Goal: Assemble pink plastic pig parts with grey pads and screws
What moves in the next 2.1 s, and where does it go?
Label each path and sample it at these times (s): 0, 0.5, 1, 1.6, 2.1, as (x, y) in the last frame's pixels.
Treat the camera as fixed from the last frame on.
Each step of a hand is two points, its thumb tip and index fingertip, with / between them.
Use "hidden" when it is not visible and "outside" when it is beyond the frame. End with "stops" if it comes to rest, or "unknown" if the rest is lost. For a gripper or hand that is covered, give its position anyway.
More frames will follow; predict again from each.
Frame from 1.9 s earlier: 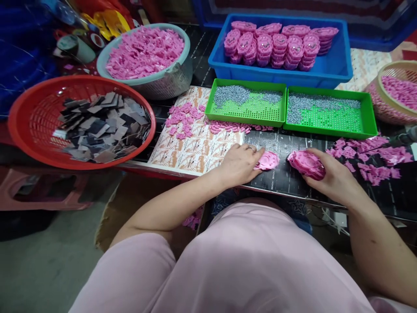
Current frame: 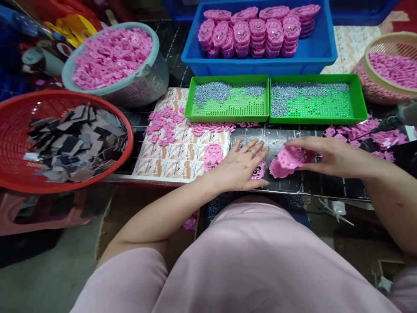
pink plastic pig part: (280, 168) (286, 167) (269, 156) (274, 174) (278, 172)
pink plastic pig part: (291, 158) (297, 159) (281, 164) (291, 161) (295, 162)
pink plastic pig part: (297, 156) (321, 151) (293, 162) (296, 174) (301, 173)
left hand: (267, 183)/(267, 151) (290, 174)/(290, 148) (256, 157)/(277, 141) (259, 158)/(280, 172) (266, 157)/(286, 167)
right hand: (298, 164)/(284, 147) (319, 162)/(324, 140) (314, 173)/(324, 152) (296, 180)/(306, 160) (321, 172)/(326, 160)

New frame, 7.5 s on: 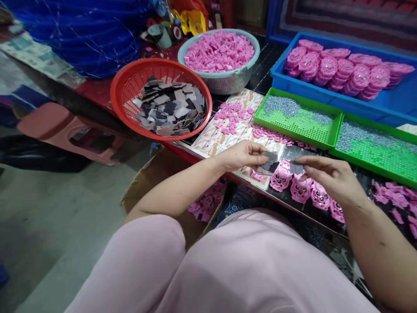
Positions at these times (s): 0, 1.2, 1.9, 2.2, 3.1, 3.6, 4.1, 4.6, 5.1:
grey rectangular pad: hidden (277, 169) (272, 175) (269, 173) (262, 167) stops
dark grey rectangular pad: hidden hidden hidden hidden hidden (316, 206) (323, 196) stops
light grey rectangular pad: hidden hidden hidden hidden hidden hidden (302, 192) (358, 207) (342, 206)
light grey rectangular pad: hidden (268, 182) (262, 188) (276, 197) (274, 201) (294, 213) (303, 206) (321, 210) (334, 218)
left hand: (273, 162)/(271, 159) (276, 171)/(275, 169) (272, 180)/(272, 175) (288, 186)/(287, 185) (285, 194)/(287, 188) (309, 209)/(307, 194) (315, 207)/(314, 185) (325, 215)/(331, 194) (348, 223)/(344, 193)
right hand: (301, 167)/(295, 162) (274, 170)/(278, 162) (285, 174)/(285, 169) (310, 175)/(307, 173) (308, 196)/(305, 189) (330, 210)/(330, 204) (334, 209)/(330, 199) (365, 220)/(370, 209) (349, 229)/(352, 220)

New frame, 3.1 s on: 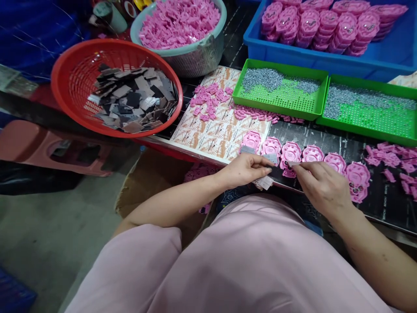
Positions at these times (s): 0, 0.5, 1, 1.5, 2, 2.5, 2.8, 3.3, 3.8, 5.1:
pink plastic pig part: (358, 177) (358, 177) (358, 177) (358, 177) (358, 177) (358, 177) (358, 177) (359, 174) (360, 157) (360, 151)
dark grey rectangular pad: hidden (306, 181) (313, 169) stops
light grey rectangular pad: hidden hidden (296, 169) (354, 175) (340, 177) (346, 175) hidden hidden hidden (332, 174)
light grey rectangular pad: (263, 183) (283, 191) (292, 183) (311, 184) (325, 189) (370, 188) (353, 183) hidden hidden hidden
left hand: (273, 173)/(275, 168) (298, 185)/(296, 170) (303, 182)/(303, 160) (315, 188)/(321, 166) (338, 192)/(334, 163) (351, 191)/(365, 174) (351, 190)/(353, 175) (358, 190)/(353, 179) (357, 170)/(351, 162) (355, 159)/(350, 159)
right hand: (299, 172)/(294, 165) (320, 182)/(319, 176) (325, 180)/(320, 171) (357, 186)/(361, 174) (341, 197)/(342, 188) (373, 201)/(377, 195) (363, 194)/(363, 186) (367, 152)/(356, 147) outside outside

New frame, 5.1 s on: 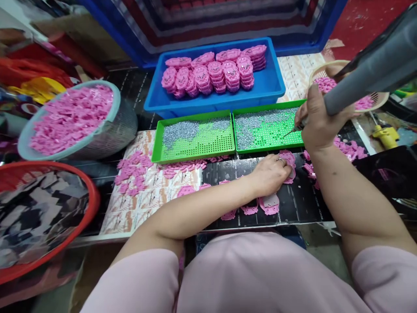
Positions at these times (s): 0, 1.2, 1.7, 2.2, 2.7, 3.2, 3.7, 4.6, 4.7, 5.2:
grey electric screwdriver: (355, 89) (378, 146) (371, 122) (365, 99) (341, 83) (380, 147) (380, 156) (406, 174) (398, 169) (372, 153)
left hand: (285, 174)/(285, 172) (287, 175)/(284, 173) (288, 175)/(283, 174) (285, 173)/(283, 174) (284, 174)/(285, 174) (291, 179)/(285, 173) (291, 179)/(284, 173) (297, 180)/(296, 179) (295, 181)/(296, 171) (287, 183)/(286, 168)
right hand: (313, 87)/(331, 71) (315, 138)/(343, 101) unknown

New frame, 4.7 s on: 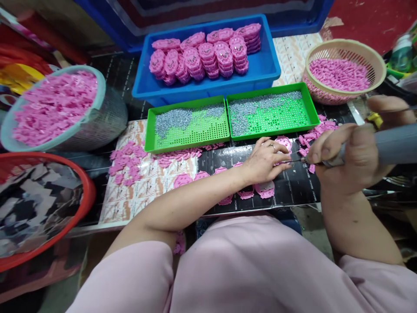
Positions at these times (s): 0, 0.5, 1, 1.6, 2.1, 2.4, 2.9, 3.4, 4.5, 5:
pink plastic pig part: (283, 149) (283, 151) (284, 152) (283, 153) (283, 152) (283, 152) (283, 152) (287, 155) stops
grey electric screwdriver: (388, 146) (358, 133) (348, 136) (361, 60) (375, 69) (358, 126) (388, 95) (413, 69) (407, 101) (413, 127)
left hand: (289, 166)/(290, 157) (282, 168)/(281, 154) (283, 168)/(279, 159) (282, 169)/(279, 155) (281, 170)/(279, 156) (283, 169)/(280, 156) (283, 169)/(280, 158) (286, 172)/(283, 158) (291, 141)/(285, 141) (285, 151)/(287, 150)
right hand: (350, 129)/(338, 142) (311, 128)/(326, 109) (297, 136)/(314, 115) (317, 64)/(329, 52) (345, 48)/(364, 51) (317, 120)/(328, 105) unknown

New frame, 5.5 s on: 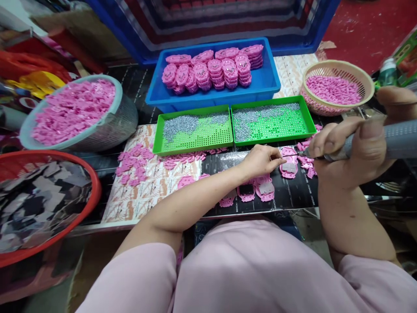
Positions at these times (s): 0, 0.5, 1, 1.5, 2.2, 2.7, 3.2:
pink plastic pig part: (288, 163) (289, 158) (288, 160) (289, 166) (286, 173) stops
light grey rectangular pad: (289, 168) (291, 165) (290, 166) (291, 169) hidden hidden (289, 187)
grey electric screwdriver: (368, 132) (356, 130) (340, 130) (337, 118) (337, 178) (342, 192) (349, 189)
left hand: (285, 160)/(280, 163) (292, 181)/(291, 177) (291, 185)/(291, 176) (292, 183)/(290, 179) (270, 180)/(268, 177) (269, 187)/(268, 183) (268, 194)/(271, 188)

